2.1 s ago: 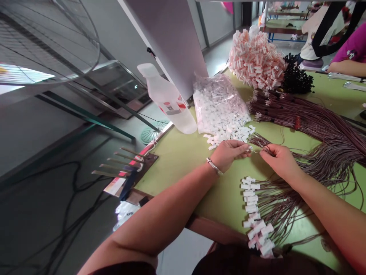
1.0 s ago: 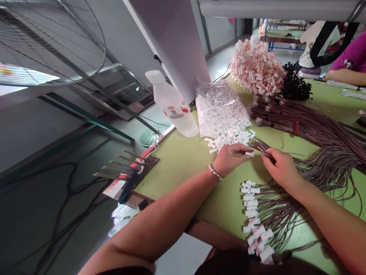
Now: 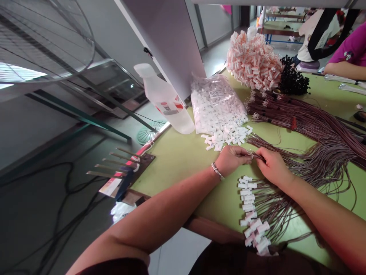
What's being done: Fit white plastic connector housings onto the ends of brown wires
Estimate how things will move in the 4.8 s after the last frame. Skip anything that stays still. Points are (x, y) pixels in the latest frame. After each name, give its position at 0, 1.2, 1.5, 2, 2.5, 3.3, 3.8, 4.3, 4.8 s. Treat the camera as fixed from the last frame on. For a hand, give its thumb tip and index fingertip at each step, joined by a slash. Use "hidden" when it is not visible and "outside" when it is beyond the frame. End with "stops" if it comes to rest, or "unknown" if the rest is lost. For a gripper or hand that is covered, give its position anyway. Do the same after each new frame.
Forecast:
white connector housing: (250, 155) (243, 173) (243, 173) (243, 173) (243, 173) (243, 173) hidden hidden hidden
brown wire lead: (259, 157) (253, 175) (253, 175) (253, 175) (253, 175) (253, 175) hidden hidden hidden
white connector housing: hidden (243, 151) (248, 151) (247, 149) (248, 152) (251, 155) (245, 174) stops
brown wire lead: hidden (262, 152) (261, 152) (262, 152) (263, 153) (259, 156) (255, 177) stops
left hand: (253, 160)/(253, 157) (245, 151)/(242, 148) (250, 150)/(246, 149) (249, 151)/(247, 148) (251, 155)/(249, 151) (253, 157)/(251, 156) (245, 175)/(247, 172) (242, 140)/(243, 140) (236, 140)/(239, 142)
right hand: (257, 159)/(257, 161) (259, 155)/(262, 157) (259, 155)/(262, 158) (261, 155)/(265, 159) (261, 156)/(264, 158) (257, 159)/(260, 163) (256, 155)/(257, 157) (259, 152)/(262, 154) (260, 154)/(262, 156)

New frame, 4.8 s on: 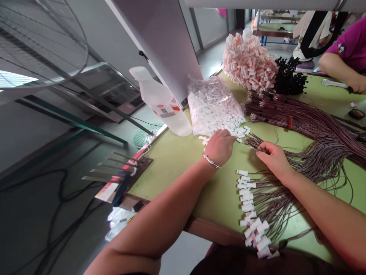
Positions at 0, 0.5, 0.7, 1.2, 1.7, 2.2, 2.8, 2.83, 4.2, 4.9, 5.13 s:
white connector housing: hidden (242, 154) (243, 157) (246, 152) (244, 149) (246, 150) (249, 154) (249, 155) (248, 189) hidden hidden
brown wire lead: (260, 150) (256, 150) (256, 152) (260, 147) (260, 149) (260, 149) (258, 154) (258, 156) (259, 187) hidden hidden
left hand: (234, 140)/(237, 142) (245, 150)/(248, 148) (247, 154)/(247, 153) (245, 147)/(246, 149) (243, 145)/(244, 147) (249, 152)/(248, 151) (250, 156)/(248, 155) (250, 156)/(249, 156) (249, 180)/(247, 183) (235, 158)/(245, 159) (236, 159)/(243, 160)

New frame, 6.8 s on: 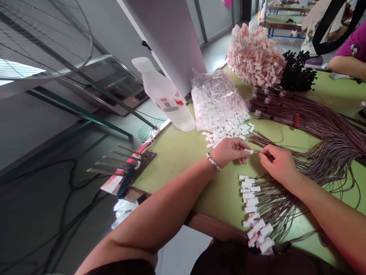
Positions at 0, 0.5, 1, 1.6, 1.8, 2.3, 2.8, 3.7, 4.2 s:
white connector housing: (249, 152) (253, 155) (244, 180) hidden hidden hidden hidden hidden hidden
brown wire lead: (262, 153) (261, 155) (256, 180) hidden hidden hidden hidden hidden hidden
white connector housing: hidden hidden hidden (241, 137) (246, 149) (251, 149) (251, 151) (254, 156) (252, 179)
brown wire lead: hidden hidden (261, 147) (263, 149) (263, 150) (264, 152) (264, 153) (263, 156) (263, 180)
left hand: (253, 155)/(250, 152) (256, 157)/(252, 156) (242, 176)/(242, 173) (237, 140)/(243, 136) (248, 146)/(247, 144) (252, 149)/(249, 147) (252, 153)/(251, 148) (255, 158)/(251, 153) (249, 163)/(253, 168)
right hand: (261, 154)/(263, 159) (257, 156)/(259, 160) (259, 150)/(260, 150) (260, 152)/(264, 155) (260, 153)/(262, 156) (262, 155)/(264, 158) (263, 156)/(264, 159) (259, 158)/(259, 163) (259, 150)/(257, 147)

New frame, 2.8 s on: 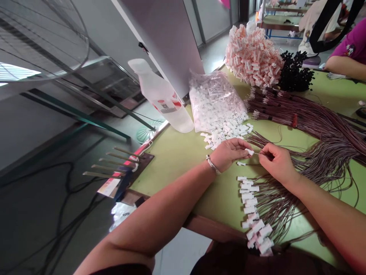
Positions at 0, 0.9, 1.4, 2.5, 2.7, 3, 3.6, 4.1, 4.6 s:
white connector housing: (250, 152) (253, 157) (251, 180) hidden hidden hidden hidden hidden hidden
brown wire lead: (262, 154) (262, 157) (262, 181) hidden hidden hidden hidden hidden hidden
brown wire lead: hidden hidden (259, 146) (259, 154) stops
left hand: (251, 154)/(249, 149) (254, 159)/(250, 154) (248, 164)/(251, 169) (248, 149)/(248, 147) (248, 151)/(249, 147) (249, 154)/(252, 147) (248, 152)/(250, 150) (252, 156)/(253, 155) (251, 154)/(251, 154)
right hand: (262, 156)/(263, 160) (258, 158)/(257, 164) (257, 151)/(256, 148) (258, 155)/(258, 160) (261, 154)/(260, 159) (261, 155)/(260, 159) (261, 155)/(260, 160) (256, 159)/(257, 164) (257, 157)/(257, 162)

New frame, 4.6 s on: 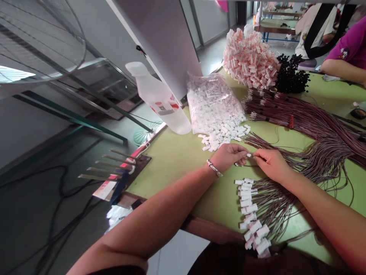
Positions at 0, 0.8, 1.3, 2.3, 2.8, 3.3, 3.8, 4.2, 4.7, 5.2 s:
white connector housing: (249, 155) (250, 158) (250, 175) hidden hidden hidden hidden hidden hidden hidden
brown wire lead: (257, 156) (258, 160) (261, 178) hidden hidden hidden hidden hidden hidden hidden
white connector housing: hidden hidden hidden hidden (242, 146) (242, 146) (243, 149) (246, 152) stops
brown wire lead: hidden hidden hidden (251, 149) (261, 146) (261, 147) (259, 150) stops
left hand: (248, 155)/(248, 155) (251, 158)/(250, 158) (250, 176)/(252, 175) (232, 136)/(237, 133) (243, 147)/(243, 143) (243, 148)/(243, 145) (246, 151)/(246, 149) (248, 151)/(245, 152) (249, 154)/(246, 152) (249, 150)/(244, 153)
right hand: (254, 158)/(254, 163) (252, 161)/(255, 165) (255, 153)/(257, 154) (249, 157)/(250, 151) (258, 147)/(260, 152) (258, 149)/(260, 153) (257, 151)/(258, 153) (255, 155)/(255, 157) (257, 155)/(257, 158) (257, 155)/(259, 159)

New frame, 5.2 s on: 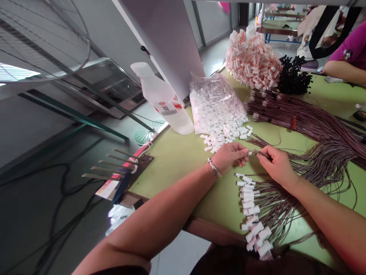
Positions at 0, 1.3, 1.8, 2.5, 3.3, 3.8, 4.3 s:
white connector housing: (249, 154) (251, 158) (251, 156) (250, 155) (252, 157) (244, 168) (244, 168)
brown wire lead: (261, 154) (260, 158) (260, 156) (260, 155) (261, 158) (255, 170) (255, 170)
white connector housing: hidden hidden hidden hidden hidden (226, 143) (236, 152)
left hand: (252, 151)/(246, 154) (254, 158)/(248, 159) (254, 155)/(249, 157) (252, 153)/(248, 157) (254, 160)/(251, 159) (236, 148)/(232, 151) (239, 146)/(237, 149)
right hand: (259, 156)/(262, 161) (258, 159)/(259, 163) (259, 159)/(259, 163) (259, 158)/(259, 162) (258, 160)/(259, 163) (256, 153)/(256, 151) (258, 153)/(257, 155)

